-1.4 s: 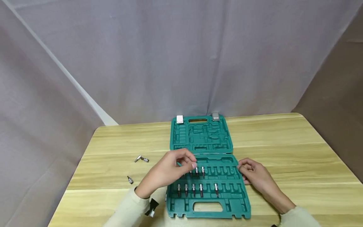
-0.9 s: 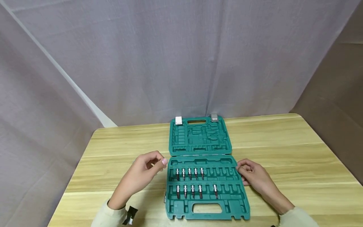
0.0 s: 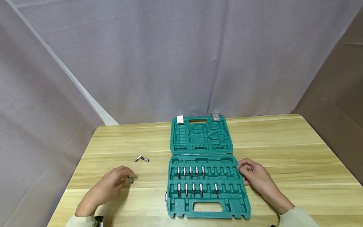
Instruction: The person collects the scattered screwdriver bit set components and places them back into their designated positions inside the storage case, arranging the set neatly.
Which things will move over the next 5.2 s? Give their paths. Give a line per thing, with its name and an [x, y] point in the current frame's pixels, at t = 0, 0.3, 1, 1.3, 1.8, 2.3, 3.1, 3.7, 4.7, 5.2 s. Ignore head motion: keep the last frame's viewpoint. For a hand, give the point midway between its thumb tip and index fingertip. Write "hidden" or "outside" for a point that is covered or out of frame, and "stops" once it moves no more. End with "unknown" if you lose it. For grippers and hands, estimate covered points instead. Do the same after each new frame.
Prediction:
chrome screwdriver bit socket: [130, 180] [131, 180] [135, 179] [141, 178] [153, 177] [167, 176] [197, 179] [217, 181] [224, 190] [225, 191]
left hand: [139, 179] [139, 181] [143, 179] [150, 178] [163, 176] [175, 176] [206, 176] [225, 179] [228, 185] [229, 185]

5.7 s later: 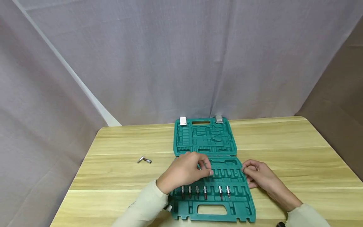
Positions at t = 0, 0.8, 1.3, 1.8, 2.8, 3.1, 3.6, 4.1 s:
chrome screwdriver bit socket: [169, 198] [169, 198] [169, 198] [167, 196] [161, 181] [166, 176] [175, 179] [188, 174]
left hand: [217, 172] [175, 186] [176, 199] [173, 197] [168, 182] [173, 180] [184, 180] [194, 171]

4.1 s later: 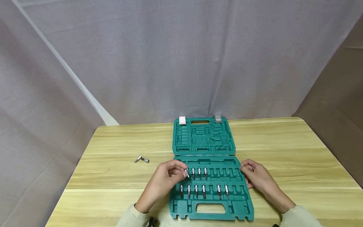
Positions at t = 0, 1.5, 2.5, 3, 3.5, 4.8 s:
chrome screwdriver bit socket: [186, 173] [221, 176] [234, 190] stops
left hand: [193, 170] [228, 172] [240, 186] [238, 189] [237, 185] [224, 177]

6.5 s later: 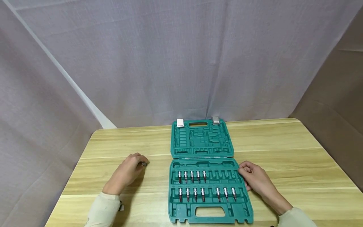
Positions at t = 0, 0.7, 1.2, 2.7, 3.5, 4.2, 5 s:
chrome screwdriver bit socket: [144, 164] [148, 161] [151, 158] [194, 165] [212, 174] [218, 176] [218, 176]
left hand: [151, 164] [155, 164] [159, 159] [203, 162] [217, 171] [224, 171] [223, 172]

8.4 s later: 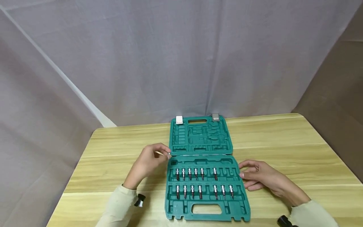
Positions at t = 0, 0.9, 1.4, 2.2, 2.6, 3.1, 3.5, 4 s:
chrome screwdriver bit socket: [168, 154] [195, 159] [206, 162] [224, 169] [228, 173] stops
left hand: [175, 155] [202, 154] [211, 159] [230, 165] [233, 170] [233, 169] [233, 165] [224, 166]

